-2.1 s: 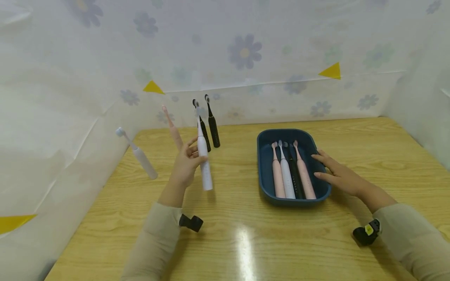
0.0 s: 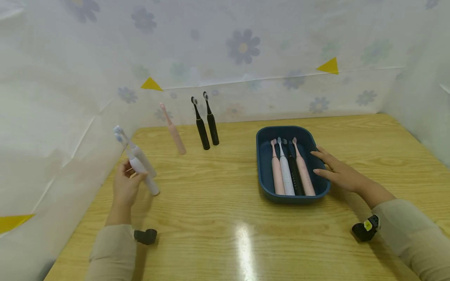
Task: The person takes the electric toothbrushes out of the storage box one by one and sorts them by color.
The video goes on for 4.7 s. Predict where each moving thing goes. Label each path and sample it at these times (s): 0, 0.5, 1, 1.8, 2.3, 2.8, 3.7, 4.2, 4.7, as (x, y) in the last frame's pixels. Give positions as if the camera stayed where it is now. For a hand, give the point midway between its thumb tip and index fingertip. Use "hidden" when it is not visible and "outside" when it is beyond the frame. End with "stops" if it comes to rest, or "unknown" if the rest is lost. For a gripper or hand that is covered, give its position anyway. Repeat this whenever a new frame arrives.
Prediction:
white electric toothbrush: (139, 166) (131, 166) stops
left hand: (141, 166) (134, 166) (134, 166) (133, 164) (129, 164) (122, 164) (164, 150) (209, 143) (245, 149)

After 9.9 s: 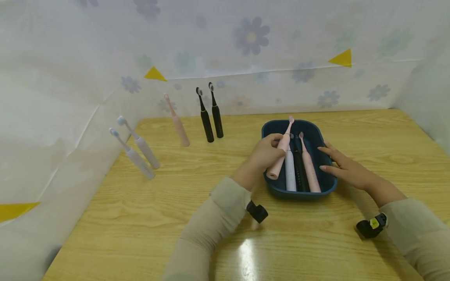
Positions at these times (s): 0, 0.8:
pink electric toothbrush: (281, 149) (272, 137)
left hand: (287, 142) (274, 134)

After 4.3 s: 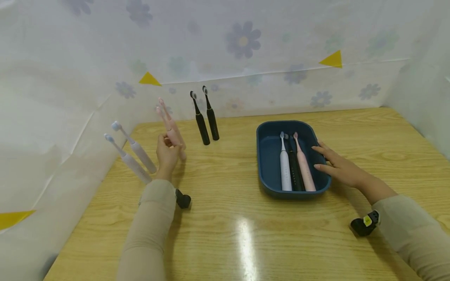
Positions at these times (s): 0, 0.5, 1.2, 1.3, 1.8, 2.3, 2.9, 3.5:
left hand: (178, 140) (177, 140) (176, 142) (178, 142) (195, 139) (220, 138) (253, 143) unknown

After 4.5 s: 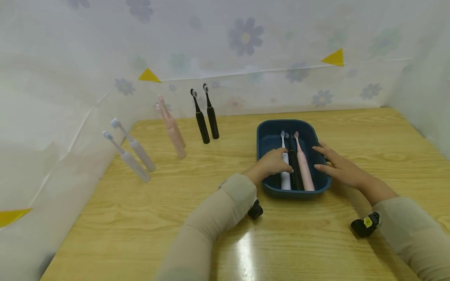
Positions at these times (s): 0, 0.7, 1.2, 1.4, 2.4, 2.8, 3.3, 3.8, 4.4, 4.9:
white electric toothbrush: (285, 160) (283, 160) (282, 160) (284, 160) (288, 150) (288, 146) (280, 139) (257, 136) (231, 139) (208, 142)
left hand: (293, 160) (292, 165) (291, 163) (291, 161) (292, 147) (292, 143) (281, 141) (258, 140) (232, 142) (210, 147)

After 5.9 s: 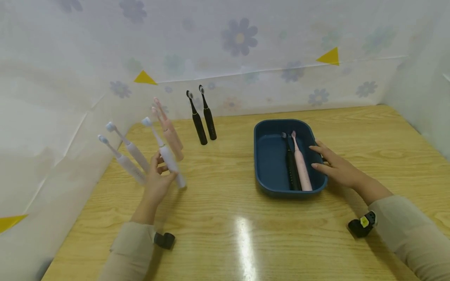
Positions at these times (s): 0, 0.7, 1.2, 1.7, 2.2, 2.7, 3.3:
white electric toothbrush: (166, 154) (149, 158) (146, 158) stops
left hand: (172, 161) (157, 166) (155, 165) (153, 164) (153, 164) (149, 163) unknown

